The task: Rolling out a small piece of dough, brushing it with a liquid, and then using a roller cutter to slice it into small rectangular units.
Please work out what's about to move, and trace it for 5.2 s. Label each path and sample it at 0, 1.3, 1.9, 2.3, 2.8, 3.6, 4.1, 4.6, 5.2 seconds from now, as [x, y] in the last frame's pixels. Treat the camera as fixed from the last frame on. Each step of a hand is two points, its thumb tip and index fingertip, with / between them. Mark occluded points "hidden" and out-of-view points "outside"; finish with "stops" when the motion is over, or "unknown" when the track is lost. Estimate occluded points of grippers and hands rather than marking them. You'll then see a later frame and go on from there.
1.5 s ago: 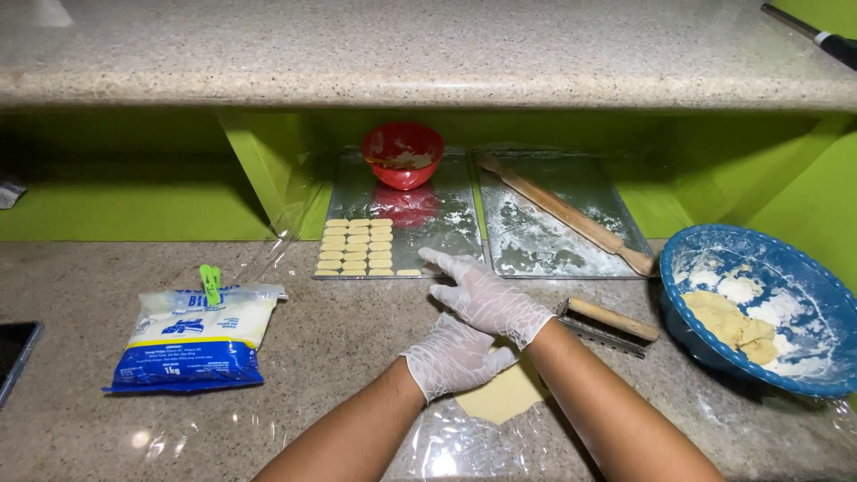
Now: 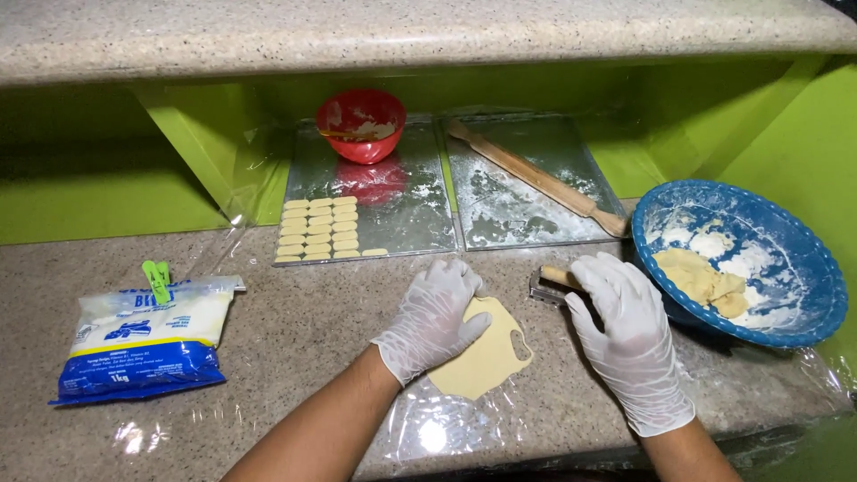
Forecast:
flat dough sheet: [479, 351] [491, 356] [492, 341] [499, 345] stops
wooden-handled metal cutter: [565, 284] [565, 284] [565, 284] [577, 290] [570, 334] [569, 340] [568, 341] [568, 339] [561, 339]
left hand: [488, 320]/[476, 294] [507, 340]/[506, 271] [462, 394]/[489, 305] [512, 321]/[515, 289] [524, 342]/[530, 306] [519, 342]/[527, 326] [518, 343]/[527, 328] [522, 352]/[525, 326] [523, 359]/[518, 337]
right hand: [572, 292]/[579, 265] [551, 344]/[555, 310] [579, 305]/[587, 274] [603, 303]/[602, 277] [601, 352]/[599, 321] [598, 359]/[594, 328] [597, 360]/[593, 329] [577, 358]/[586, 320] [539, 342]/[534, 318]

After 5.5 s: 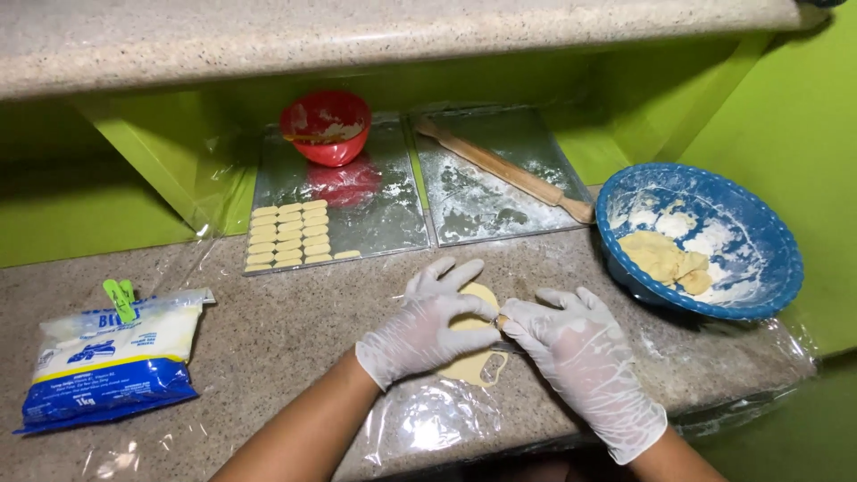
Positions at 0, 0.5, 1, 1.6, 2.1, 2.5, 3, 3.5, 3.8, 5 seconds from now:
flat dough sheet: [473, 335] [473, 335] [473, 335] [459, 358] [452, 363] [447, 360] [452, 361] stops
wooden-handled metal cutter: [528, 329] [529, 336] [531, 330] [534, 300] [531, 293] stops
left hand: [498, 340]/[498, 330] [478, 312]/[489, 307] [478, 338]/[487, 303] [470, 346]/[467, 303] [465, 305]/[461, 317] [462, 303]/[470, 311] [476, 323]/[474, 317] [472, 319]/[474, 318] [473, 332]/[473, 322] [480, 327]/[484, 311]
right hand: [506, 331]/[507, 316] [503, 332]/[500, 322] [535, 340]/[522, 296] [520, 290]/[515, 263] [528, 301]/[516, 285] [487, 332]/[489, 282] [482, 345]/[477, 292] [483, 334]/[479, 304] [483, 342]/[482, 287] [484, 321]/[483, 311]

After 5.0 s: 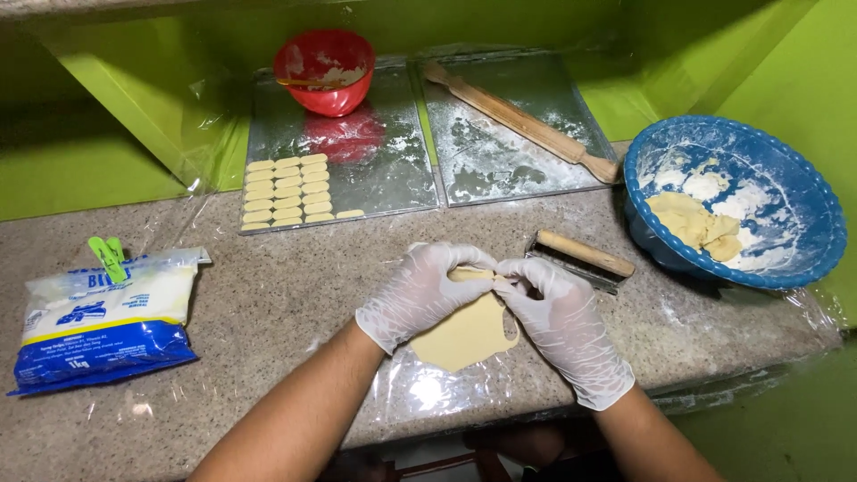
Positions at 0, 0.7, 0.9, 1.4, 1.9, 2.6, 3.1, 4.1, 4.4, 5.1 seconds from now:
small oblong dough piece: hidden hidden hidden hidden hidden [570, 256] [497, 269] [376, 190] [350, 191] [345, 200]
left hand: [495, 290]/[499, 274] [496, 286]/[499, 279] [486, 282]/[493, 277] [465, 270]/[464, 274] [477, 289]/[481, 277] [486, 280]/[488, 263] [497, 275]/[499, 261] [472, 277]/[463, 242] [462, 282]/[459, 255] [458, 283]/[455, 258]
right hand: [498, 284]/[498, 274] [514, 309]/[516, 267] [492, 319]/[502, 290] [486, 293]/[481, 277] [504, 291]/[493, 283] [578, 240]/[583, 207] [496, 273]/[502, 250] [373, 198]/[370, 192] [357, 198]/[355, 191] [354, 193]/[345, 196]

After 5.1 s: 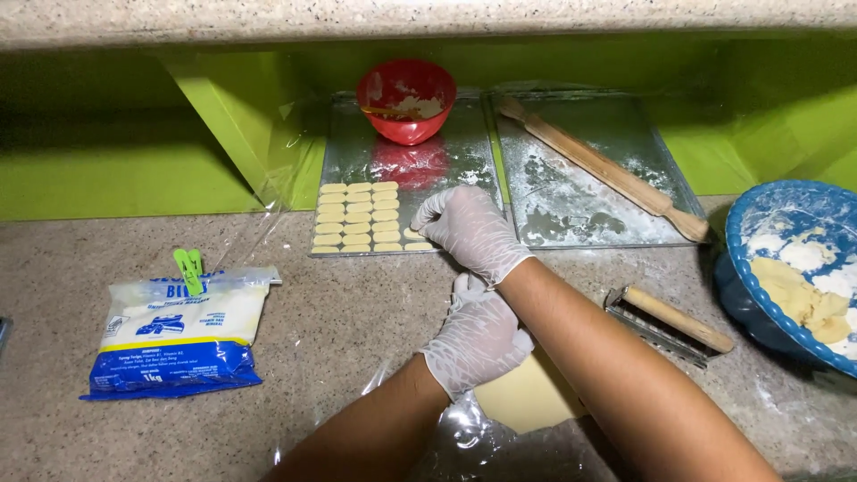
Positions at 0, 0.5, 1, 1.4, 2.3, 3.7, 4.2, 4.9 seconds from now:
flat dough sheet: [525, 392] [525, 392] [525, 392] [525, 392] [525, 392] [540, 378] [578, 418] [553, 399]
left hand: [524, 333]/[519, 302] [527, 334]/[515, 303] [525, 335]/[515, 304] [533, 336]/[517, 314] [531, 341]/[505, 323] [527, 366]/[496, 323] [577, 369]/[578, 353] [531, 322]/[527, 308]
right hand: [425, 228]/[415, 230] [422, 229]/[413, 231] [421, 230]/[413, 231] [418, 228]/[402, 228] [418, 234]/[410, 227] [602, 366]/[600, 352] [586, 378]/[570, 359] [603, 368]/[606, 331]

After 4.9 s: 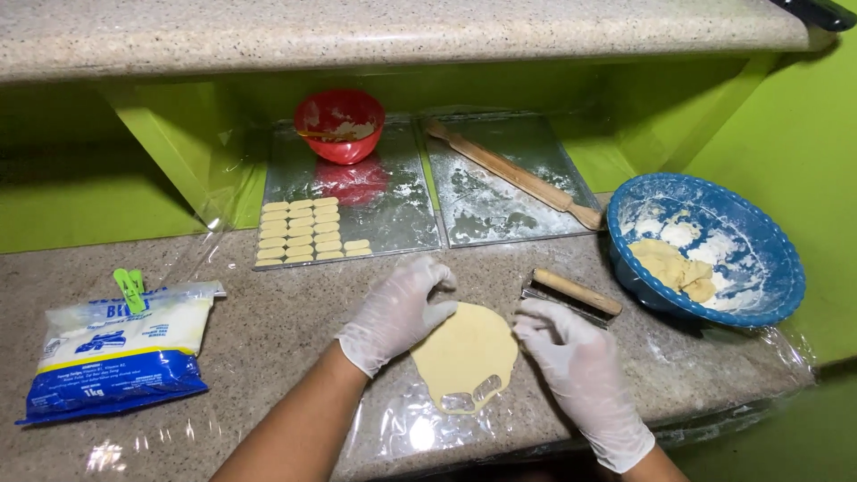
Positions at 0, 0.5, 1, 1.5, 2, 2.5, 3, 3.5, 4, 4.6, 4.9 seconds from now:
flat dough sheet: [465, 353] [484, 358] stops
wooden-handled metal cutter: [572, 297] [560, 289] [540, 353] [535, 358] [537, 364] [538, 363] [539, 361] [528, 355] [522, 360] [530, 358] [530, 358]
left hand: [457, 304]/[454, 293] [492, 341]/[501, 325] [501, 366]/[510, 318] [495, 368]/[505, 339] [496, 365]/[509, 344] [498, 366]/[509, 343] [497, 363]/[508, 346] [502, 377]/[507, 345] [497, 378]/[496, 354] stops
right hand: [517, 335]/[519, 305] [568, 306]/[577, 266] [555, 363]/[549, 329] [551, 370]/[546, 336] [553, 378]/[551, 342] [556, 376]/[552, 342] [542, 371]/[551, 330] [529, 354]/[523, 331] [523, 354]/[521, 334] [514, 380]/[514, 343] [513, 379]/[527, 360]

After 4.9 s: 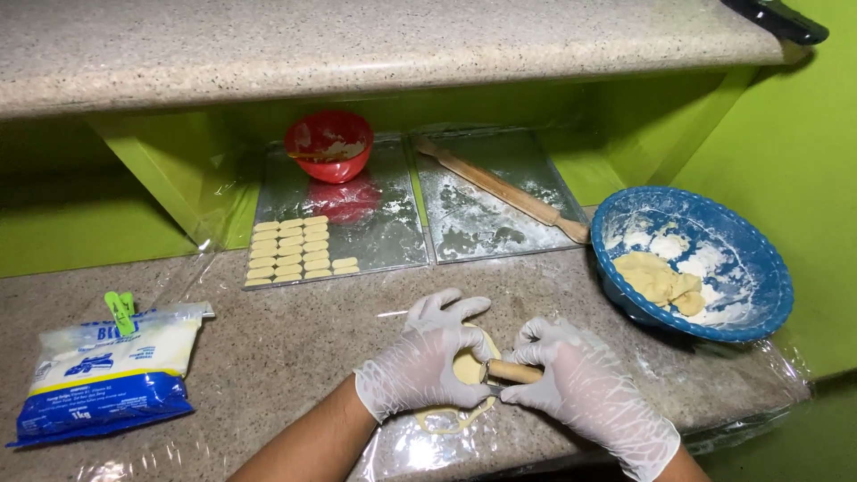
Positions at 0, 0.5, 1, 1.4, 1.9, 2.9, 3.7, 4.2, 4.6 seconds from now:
flat dough sheet: [465, 371] [465, 371] [465, 390] [453, 396] [446, 396] [446, 383] [438, 387] [443, 390] [440, 383]
wooden-handled metal cutter: [516, 375] [516, 375] [552, 319] [519, 299] [538, 304] stops
small oblong dough piece: hidden hidden hidden hidden hidden hidden hidden [477, 344] [562, 325]
left hand: [481, 397]/[483, 371] [484, 398]/[492, 369] [469, 361]/[477, 323] [458, 370]/[460, 342] [471, 379]/[457, 355] [477, 370]/[476, 337] [468, 342]/[463, 349] [472, 340]/[483, 338] [476, 347]/[484, 327]
right hand: [498, 397]/[512, 378] [491, 396]/[519, 383] [538, 331]/[550, 325] [496, 325]/[508, 292] [493, 337]/[484, 320] [487, 365]/[475, 316] [464, 356]/[486, 338] [479, 347]/[478, 340] [571, 317]/[574, 295]

